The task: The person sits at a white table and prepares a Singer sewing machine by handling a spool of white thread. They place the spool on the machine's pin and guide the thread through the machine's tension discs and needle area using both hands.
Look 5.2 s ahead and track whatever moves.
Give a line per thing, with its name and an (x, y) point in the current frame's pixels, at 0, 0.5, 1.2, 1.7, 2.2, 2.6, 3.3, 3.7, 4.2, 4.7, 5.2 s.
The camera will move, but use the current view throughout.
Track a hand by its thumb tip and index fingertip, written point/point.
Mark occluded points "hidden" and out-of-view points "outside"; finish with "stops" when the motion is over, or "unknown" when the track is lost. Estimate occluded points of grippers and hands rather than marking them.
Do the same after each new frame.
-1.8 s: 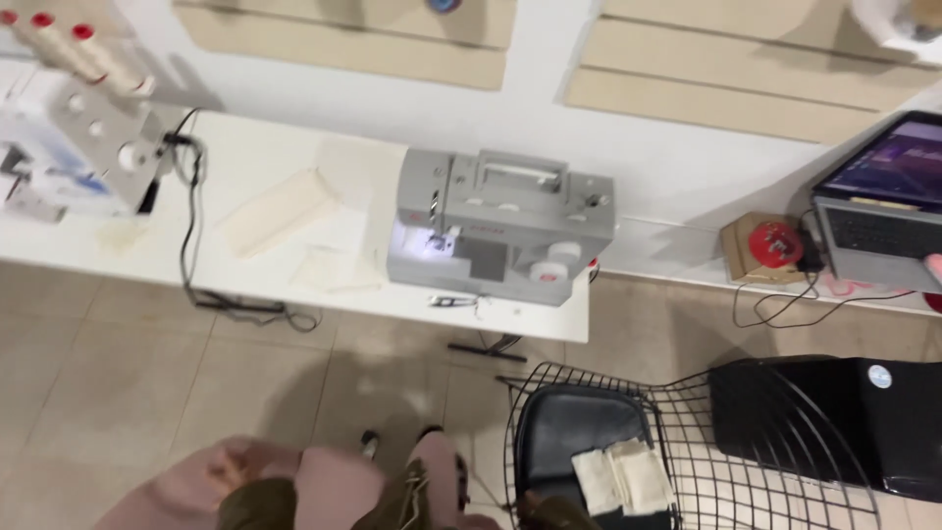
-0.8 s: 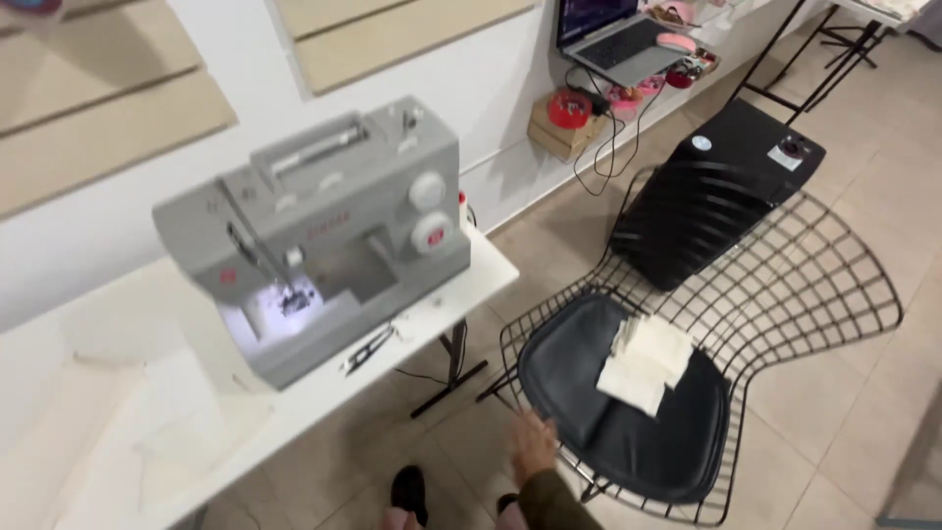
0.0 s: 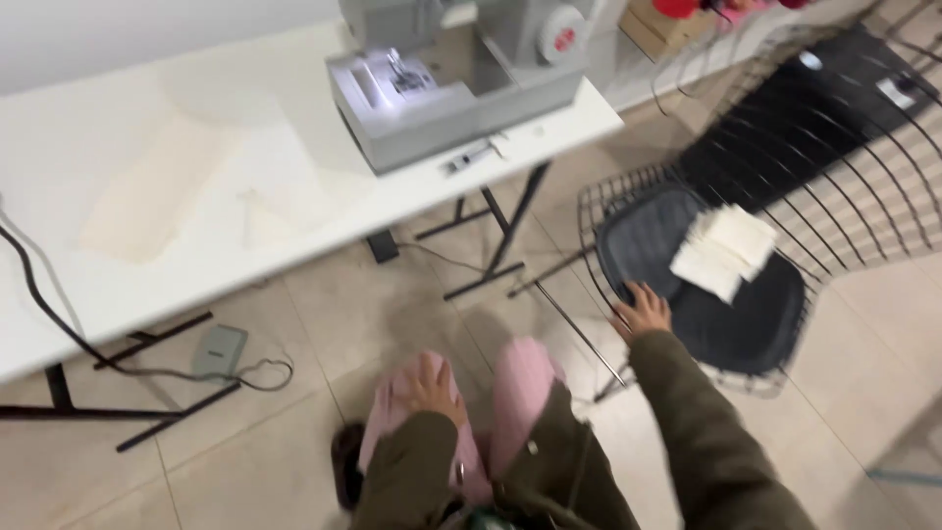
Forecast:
white thread spool with red core: hidden hidden hidden hidden hidden hidden (704, 181) (786, 251) (719, 336) (708, 355) (708, 355)
left hand: (460, 398)/(444, 362) (433, 360)/(421, 358) (453, 349)/(433, 323) (415, 346)/(391, 340) (404, 350)/(386, 337) (420, 335)/(421, 330) (641, 206)/(676, 143) (644, 305)/(648, 300) (355, 317)/(349, 303) (572, 334)/(567, 322) (547, 271)/(541, 263)
right hand: (611, 318)/(615, 309) (638, 349)/(642, 345) (630, 359)/(638, 356) (640, 363)/(649, 361) (639, 357)/(643, 352) (625, 93)/(644, 51) (700, 200)/(696, 164) (770, 275)/(754, 239) (717, 326)/(751, 298) (582, 338)/(576, 322) (705, 310)/(698, 306)

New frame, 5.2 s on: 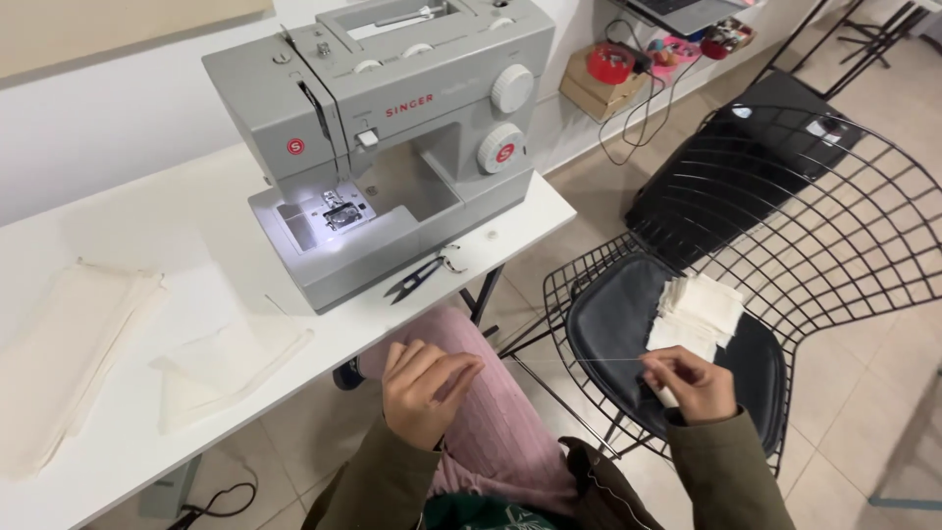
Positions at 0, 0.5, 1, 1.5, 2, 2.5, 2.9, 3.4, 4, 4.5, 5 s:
small clear bobbin: (492, 234) (492, 234) (492, 234) (486, 231) (475, 340) (501, 365) (509, 370) (504, 371) (514, 361) (506, 366) (502, 355)
left hand: (480, 366)/(471, 360) (443, 322)/(434, 320) (441, 320)/(430, 318) (430, 325)/(420, 321) (448, 343)/(440, 333) (479, 348)/(470, 340) (493, 354)/(486, 346) (493, 359)/(488, 351) (504, 378)/(510, 350) (499, 375)/(497, 351) (499, 373)/(500, 352)
right hand: (652, 363)/(645, 359) (661, 327)/(657, 328) (614, 299)/(613, 276) (490, 247)/(489, 229) (486, 354)/(478, 336) (505, 384)/(504, 360) (505, 387)/(510, 364) (512, 383)/(513, 364) (515, 373)/(510, 358) (510, 368)/(500, 373) (513, 352)/(505, 348)

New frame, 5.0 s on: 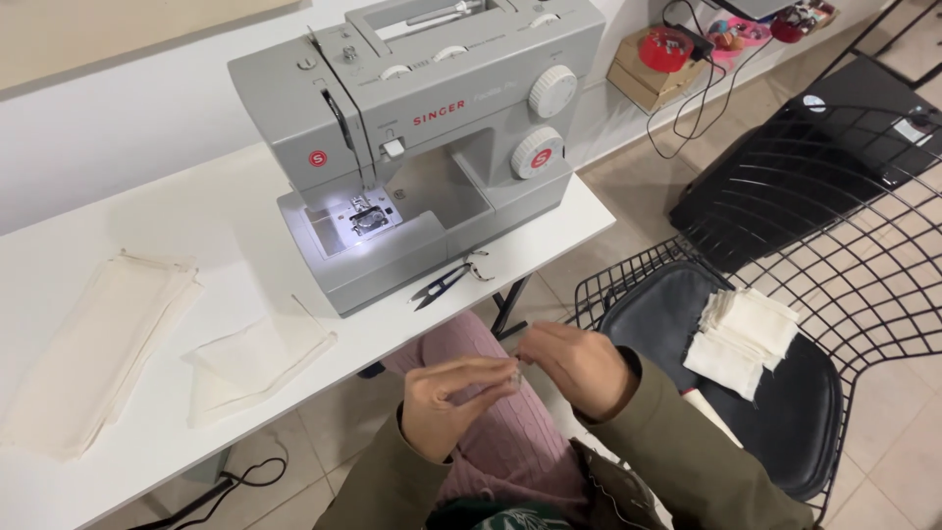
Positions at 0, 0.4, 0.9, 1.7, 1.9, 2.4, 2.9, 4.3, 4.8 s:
white thread spool with red core: (708, 414) (708, 414) hidden hidden hidden hidden hidden (591, 383) (580, 387)
small clear bobbin: (515, 377) (511, 367) (506, 354) outside outside outside stops
left hand: (511, 394)/(513, 373) (508, 386)/(507, 363) (494, 363)/(494, 341) (552, 280)/(561, 270) (555, 286)/(566, 278) (555, 292)/(568, 286) (547, 311)/(560, 307) (552, 440)/(564, 439) (558, 441)/(568, 442)
right hand: (528, 371)/(520, 366) (529, 364)/(529, 361) (538, 354)/(522, 319) outside outside outside (638, 38)/outside (581, 389)/(591, 379) (576, 397)/(583, 381)

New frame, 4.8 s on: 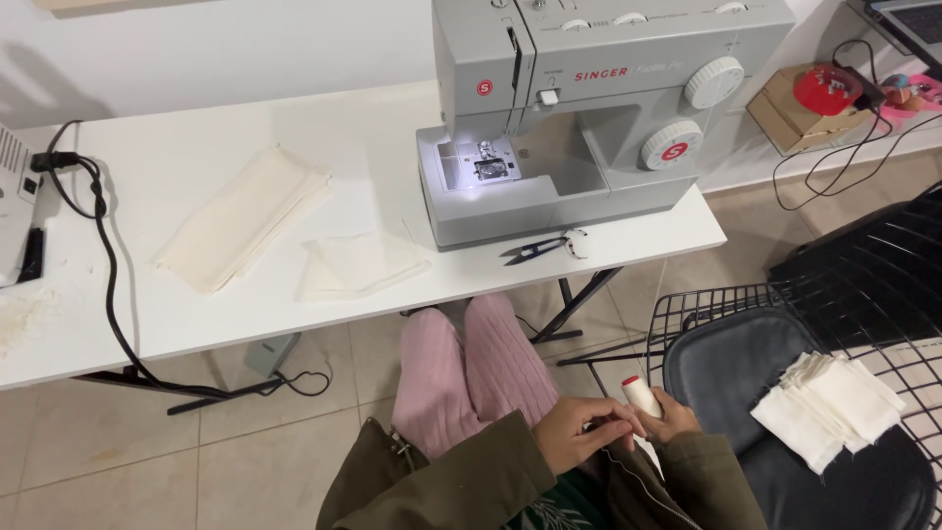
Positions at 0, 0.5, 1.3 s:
left hand: (628, 426)/(637, 432) (561, 368)/(574, 372) (493, 407)/(479, 364)
right hand: (632, 408)/(643, 397) (537, 401)/(513, 380) (503, 355)/(493, 345)

